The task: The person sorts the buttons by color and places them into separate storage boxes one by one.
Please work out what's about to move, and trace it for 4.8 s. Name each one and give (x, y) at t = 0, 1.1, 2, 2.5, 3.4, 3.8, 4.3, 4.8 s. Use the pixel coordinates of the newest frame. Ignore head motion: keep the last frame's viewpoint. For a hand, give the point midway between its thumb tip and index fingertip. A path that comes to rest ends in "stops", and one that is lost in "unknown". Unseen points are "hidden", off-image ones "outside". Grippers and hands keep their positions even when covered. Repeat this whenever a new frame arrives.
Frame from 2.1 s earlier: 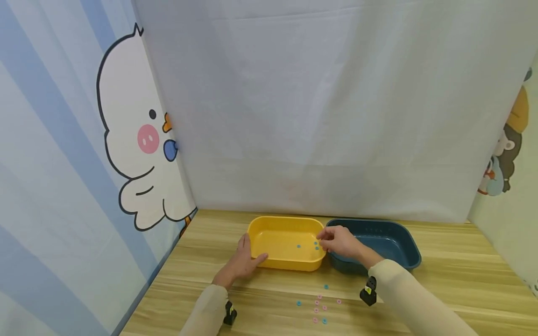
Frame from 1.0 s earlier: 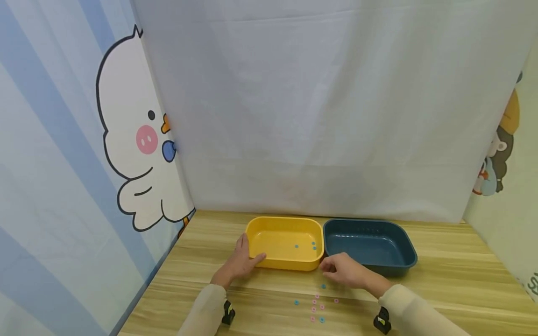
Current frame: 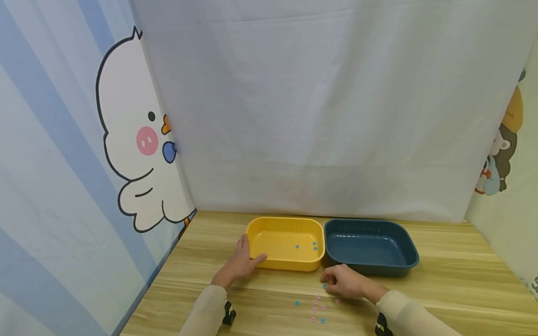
small blue button: (324, 286) (325, 286) (325, 286) (324, 283) (320, 260) (319, 255) hidden hidden
right hand: (317, 278) (318, 282) (320, 282) (318, 277) (313, 254) (312, 250) (309, 244) (304, 244)

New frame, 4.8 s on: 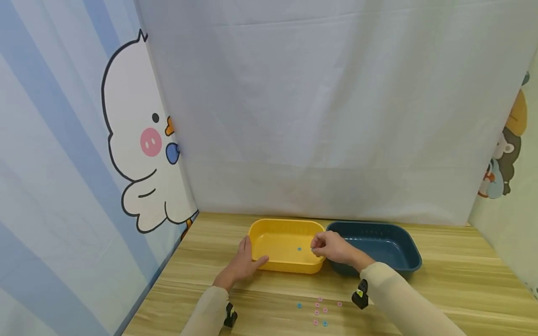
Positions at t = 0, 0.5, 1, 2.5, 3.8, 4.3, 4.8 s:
right hand: (307, 246) (305, 245) (305, 241) (303, 234) (312, 243) (318, 258) (320, 289)

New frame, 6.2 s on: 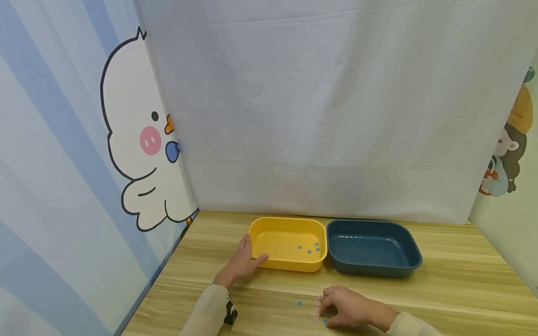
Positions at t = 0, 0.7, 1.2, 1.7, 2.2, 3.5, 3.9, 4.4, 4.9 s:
small blue button: (325, 321) (325, 321) (324, 320) (324, 318) hidden (322, 258) (320, 249) (319, 244) (317, 243)
right hand: (316, 312) (317, 312) (314, 313) (317, 310) (321, 306) (315, 253) (313, 245) (312, 240) (311, 239)

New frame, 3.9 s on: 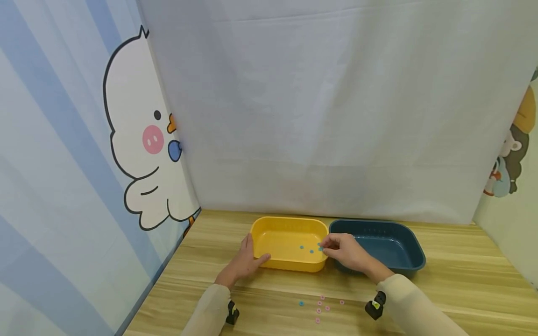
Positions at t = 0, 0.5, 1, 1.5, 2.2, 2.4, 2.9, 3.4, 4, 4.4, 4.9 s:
small blue button: (322, 249) (321, 244) (320, 243) (318, 240) (317, 236) (316, 234) (315, 233) (310, 246) stops
right hand: (315, 245) (314, 240) (313, 238) (312, 236) (311, 232) (311, 232) (309, 231) (309, 229) (311, 236) (310, 245) (308, 259)

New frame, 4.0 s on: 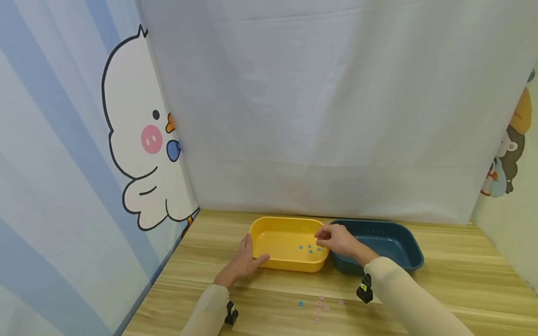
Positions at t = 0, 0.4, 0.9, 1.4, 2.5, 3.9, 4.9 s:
right hand: (310, 236) (309, 245) (307, 259) (302, 277) (295, 294) (294, 296) (301, 282)

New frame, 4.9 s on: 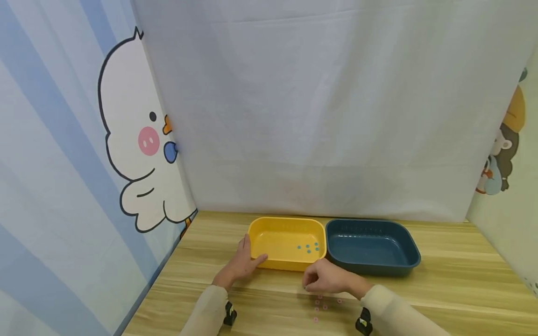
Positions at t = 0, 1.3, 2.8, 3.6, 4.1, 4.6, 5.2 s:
small blue button: hidden (315, 252) (306, 239) (301, 237) (298, 251) stops
right hand: (299, 282) (308, 247) (301, 235) (295, 234) (296, 233) (304, 236) (324, 239)

